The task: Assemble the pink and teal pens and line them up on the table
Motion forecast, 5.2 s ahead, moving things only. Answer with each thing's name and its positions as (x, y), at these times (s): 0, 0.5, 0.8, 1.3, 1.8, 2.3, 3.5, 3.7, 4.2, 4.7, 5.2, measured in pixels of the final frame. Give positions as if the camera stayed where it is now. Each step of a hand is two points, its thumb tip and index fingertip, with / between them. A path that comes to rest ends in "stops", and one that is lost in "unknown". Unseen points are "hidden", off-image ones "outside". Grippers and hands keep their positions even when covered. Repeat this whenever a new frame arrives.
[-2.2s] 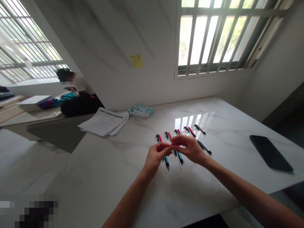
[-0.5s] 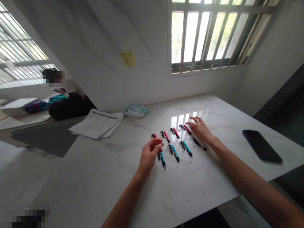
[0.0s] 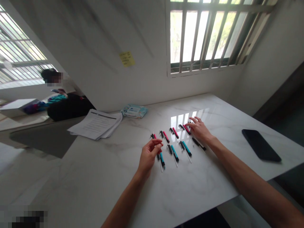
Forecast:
black pen grip section: (152, 136) (152, 136) (152, 136) (152, 136) (152, 136) (142, 135) (139, 137) (139, 137) (139, 136) stops
left hand: (162, 144)/(162, 142) (162, 144)/(162, 142) (146, 138)/(145, 136) (138, 134)/(138, 132) (140, 135)/(140, 134) (143, 136)/(142, 135) (141, 139)/(141, 137) (140, 137)/(140, 136) stops
right hand: (192, 126)/(186, 125) (192, 126)/(189, 126) (190, 126)/(186, 125) (155, 141)/(146, 130) (154, 142)/(145, 132) (143, 141)/(136, 132) (150, 136)/(150, 136) (146, 130)/(145, 130) (144, 132)/(143, 132) stops

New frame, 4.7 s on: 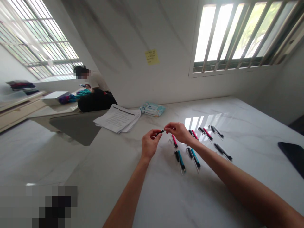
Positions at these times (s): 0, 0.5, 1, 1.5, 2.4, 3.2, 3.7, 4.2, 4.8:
pink pen barrel: (175, 141) (175, 141) (175, 141) (175, 141) (175, 141) (175, 141) (175, 141) (174, 139) (164, 137)
right hand: (165, 129)/(165, 130) (165, 128)/(164, 130) (166, 127)/(169, 135) (164, 131)/(164, 129) (166, 130)/(167, 133) (167, 132)/(168, 134) (171, 140)/(166, 131) (176, 147)/(167, 134) (165, 145)/(155, 128)

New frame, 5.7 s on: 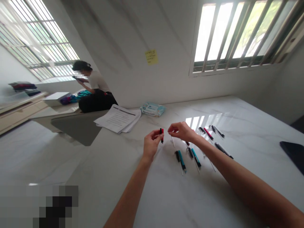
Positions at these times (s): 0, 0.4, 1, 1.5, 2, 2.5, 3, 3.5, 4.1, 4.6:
thin white ink refill: (173, 142) (173, 142) (173, 142) (173, 142) (173, 142) (172, 138) (172, 137) (172, 137) (170, 155) (164, 180)
right hand: (169, 134)/(168, 133) (171, 127)/(166, 128) (169, 127)/(164, 127) (170, 132)/(166, 132) (171, 132)/(166, 133) (174, 135)/(175, 136) (177, 136)/(176, 137) (178, 136)/(177, 137) (174, 128)/(171, 126) (167, 170)/(163, 174)

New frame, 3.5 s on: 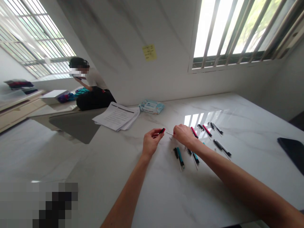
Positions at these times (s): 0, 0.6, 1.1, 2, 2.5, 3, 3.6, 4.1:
thin white ink refill: (171, 134) (168, 153) (163, 177) (153, 156) (170, 119) (170, 119) (160, 123) (163, 123)
small metal pen spring: hidden (170, 139) (170, 139) (170, 139) (170, 139) (170, 139) (169, 139) (169, 128)
right hand: (176, 134)/(176, 135) (173, 125)/(170, 123) (165, 167)/(161, 171) (161, 157)/(158, 161) (168, 118)/(166, 121) (167, 120)/(166, 123) (171, 138)/(171, 137) (172, 131)/(169, 130)

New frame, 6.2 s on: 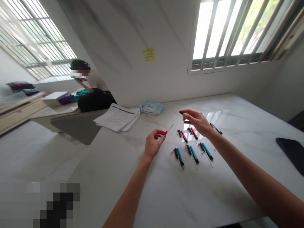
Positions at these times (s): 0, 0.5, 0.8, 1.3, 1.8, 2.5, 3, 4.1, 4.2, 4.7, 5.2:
pink pen barrel: (164, 134) (167, 138) (168, 138) (168, 138) (171, 139) (173, 139) stops
black pen grip section: (182, 113) (188, 128) (188, 130) (186, 132) (183, 134) (182, 137) stops
thin white ink refill: (170, 128) (175, 133) (177, 135) (177, 135) (178, 137) hidden hidden hidden hidden hidden hidden
left hand: (166, 136)/(165, 134) (169, 138)/(170, 137) (170, 139)/(172, 137) (169, 138)/(171, 137) (173, 140)/(174, 139) (175, 140)/(177, 139) (176, 141)/(178, 139) (176, 141)/(178, 137) (176, 140)/(178, 138) (177, 141)/(178, 139) (178, 142)/(179, 141)
right hand: (183, 115)/(180, 114) (192, 129)/(190, 128) (191, 130)/(189, 129) (191, 131)/(188, 130) (187, 136)/(185, 133) (186, 137)/(185, 137) (186, 138)/(185, 138) (186, 138)/(186, 137) (186, 137)/(186, 138) (185, 138)/(187, 140) (186, 138)/(190, 142)

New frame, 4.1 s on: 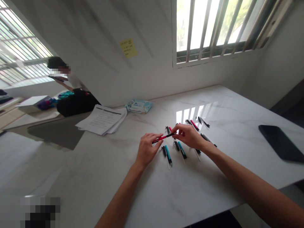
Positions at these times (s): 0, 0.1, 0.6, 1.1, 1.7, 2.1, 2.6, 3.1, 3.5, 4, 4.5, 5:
pink pen barrel: (161, 138) (160, 138) (161, 139) (161, 140) (161, 140) (156, 146) (157, 133) (146, 127) (147, 138) (145, 138) (144, 135) (144, 134)
black pen grip section: (170, 135) (169, 135) (169, 135) (169, 137) (170, 137) (164, 145) (165, 136) (150, 139) (147, 148) (145, 149) (144, 150) hidden
black pen grip section: (168, 129) (168, 129) (168, 129) (168, 129) (168, 129) (168, 129) (168, 129) (168, 129) (168, 129) (168, 129) (167, 130) (151, 131)
left hand: (163, 140)/(165, 136) (163, 140)/(165, 137) (164, 140)/(166, 138) (165, 141)/(166, 140) (165, 141)/(166, 138) (152, 135)/(155, 131) (162, 137)/(161, 137) (151, 134)/(150, 134) (149, 141)/(148, 139) (145, 140)/(145, 140) (146, 137)/(145, 137) (155, 135)/(152, 134)
right hand: (173, 136)/(172, 135) (172, 136)/(173, 136) (172, 136)/(174, 138) (172, 137)/(177, 140) (173, 135)/(175, 138) (167, 145)/(169, 147) (168, 138)/(170, 141) (167, 147)/(166, 148) (173, 137)/(172, 139) (173, 134)/(169, 125) (170, 134)/(162, 120) (153, 136)/(143, 124)

